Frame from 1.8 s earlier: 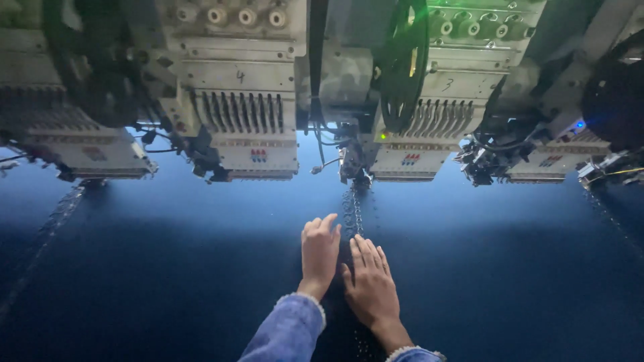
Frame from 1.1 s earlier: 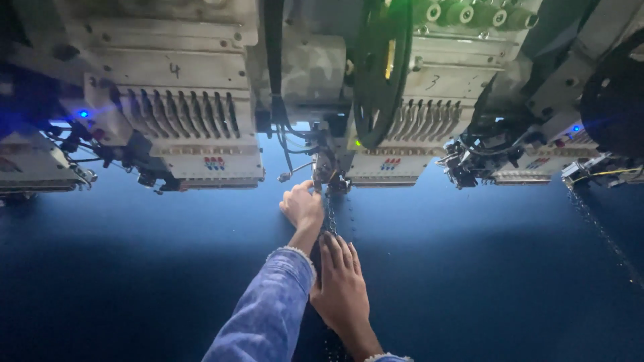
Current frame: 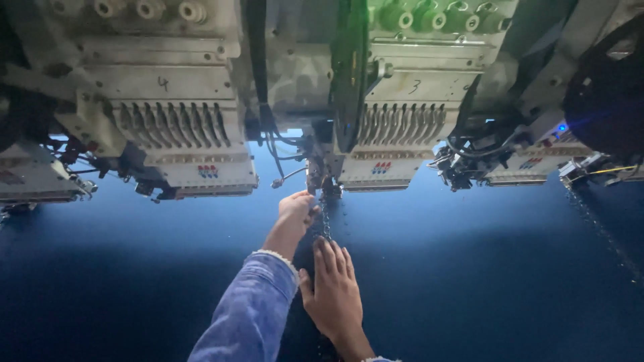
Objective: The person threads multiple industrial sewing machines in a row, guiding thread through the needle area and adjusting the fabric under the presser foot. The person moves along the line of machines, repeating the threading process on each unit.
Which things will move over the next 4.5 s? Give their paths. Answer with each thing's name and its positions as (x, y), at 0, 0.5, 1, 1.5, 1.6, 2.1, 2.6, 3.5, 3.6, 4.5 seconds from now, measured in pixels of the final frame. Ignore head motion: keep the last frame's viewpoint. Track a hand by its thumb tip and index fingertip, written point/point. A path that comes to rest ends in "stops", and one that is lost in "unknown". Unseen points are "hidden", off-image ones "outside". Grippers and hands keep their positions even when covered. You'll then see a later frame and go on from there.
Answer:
left hand: (314, 199)/(316, 193) (317, 199)/(316, 188) (314, 195)/(318, 201) (306, 232)/(309, 230) (305, 241)/(311, 237) (303, 239)/(315, 240) (309, 239)/(320, 242) (303, 235)/(316, 238) (306, 235)/(318, 237) (325, 238)/(329, 240)
right hand: (300, 272)/(315, 241) (302, 269)/(316, 238) (306, 270)/(317, 239) (324, 267)/(319, 252) (336, 271)/(328, 254) (356, 236)/(358, 228) (357, 210)/(365, 208) (346, 204)/(350, 200) (348, 207)/(345, 204) (467, 264)/(457, 265)

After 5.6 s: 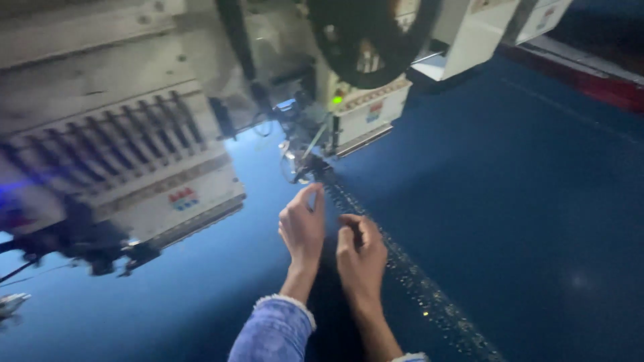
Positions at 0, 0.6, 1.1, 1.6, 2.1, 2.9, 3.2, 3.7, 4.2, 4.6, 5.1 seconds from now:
thin loose thread: hidden hidden hidden hidden hidden (343, 154) (342, 147) (332, 163) (295, 249) (281, 303) outside
left hand: (319, 191)/(320, 186) (322, 179)/(325, 176) (330, 174)/(329, 161) (326, 165)/(325, 157) (329, 170)/(326, 164) (349, 154)/(340, 175) (345, 146)/(342, 143) (330, 170)/(348, 184) (295, 256)/(313, 261) (304, 316)/(313, 309) outside
right hand: (349, 231)/(340, 220) (345, 220)/(339, 210) (359, 213)/(349, 206) (362, 213)/(352, 204) (369, 208)/(360, 199) (372, 205)/(360, 201) (370, 205)/(362, 199) (371, 211)/(360, 202) (336, 240)/(336, 221) (329, 276)/(343, 228) (360, 324)/(350, 257)

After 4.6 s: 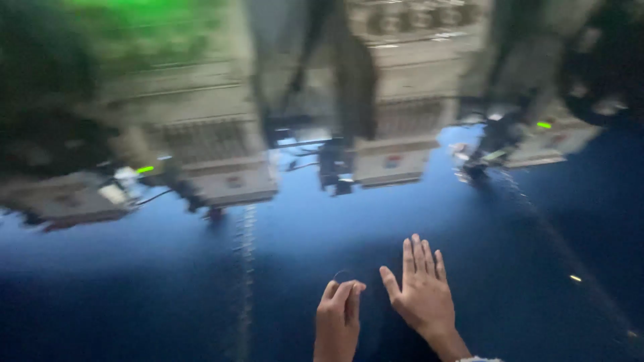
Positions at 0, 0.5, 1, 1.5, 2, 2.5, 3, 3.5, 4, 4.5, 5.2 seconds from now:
thin loose thread: (344, 273) (327, 320) (330, 324) (314, 312) (350, 290) (384, 270) (415, 251) (420, 246) hidden hidden (431, 285)
left hand: (357, 287)/(364, 286) (343, 330)/(341, 320) (347, 326)/(342, 317) (328, 315)/(327, 310) (321, 312)/(319, 310) (330, 331)/(327, 319) (434, 260)/(431, 257) (434, 253)/(430, 251) (429, 293)/(435, 297) (408, 331)/(411, 346) (456, 286)/(450, 292)
right hand: (383, 272)/(407, 241) (393, 311)/(403, 263) (396, 323)/(397, 271) (397, 327)/(390, 281) (398, 341)/(381, 309) (428, 343)/(404, 321) (470, 310)/(454, 300) (481, 298)/(467, 295) (473, 304)/(462, 276) (468, 329)/(455, 281) (497, 237)/(484, 224)

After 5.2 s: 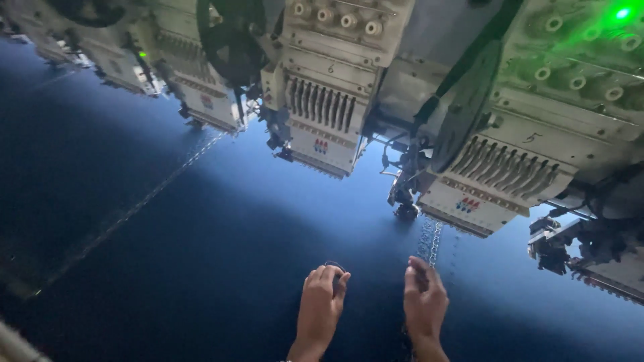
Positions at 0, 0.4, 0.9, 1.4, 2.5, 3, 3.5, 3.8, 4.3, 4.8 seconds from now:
thin loose thread: (334, 263) (347, 232) (355, 228) (352, 227) hidden hidden hidden hidden hidden hidden
left hand: (349, 275)/(346, 279) (358, 243)/(355, 243) (365, 238)/(362, 238) (366, 234)/(362, 234) outside outside unknown
right hand: (412, 269)/(413, 256) (428, 224)/(428, 225) (416, 219)/(421, 215) (411, 207)/(411, 211) outside unknown

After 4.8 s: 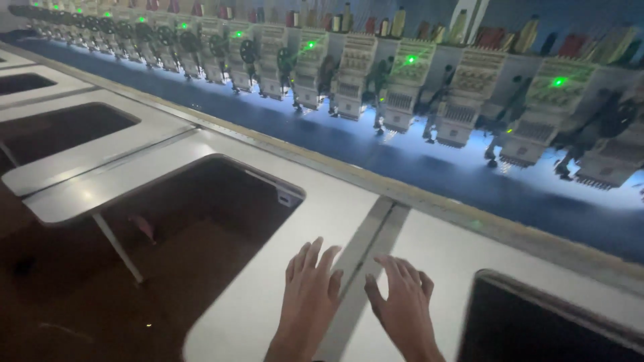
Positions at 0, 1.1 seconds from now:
left hand: (338, 268)/(337, 246) (321, 230)/(327, 218)
right hand: (369, 274)/(376, 256) (337, 249)/(346, 245)

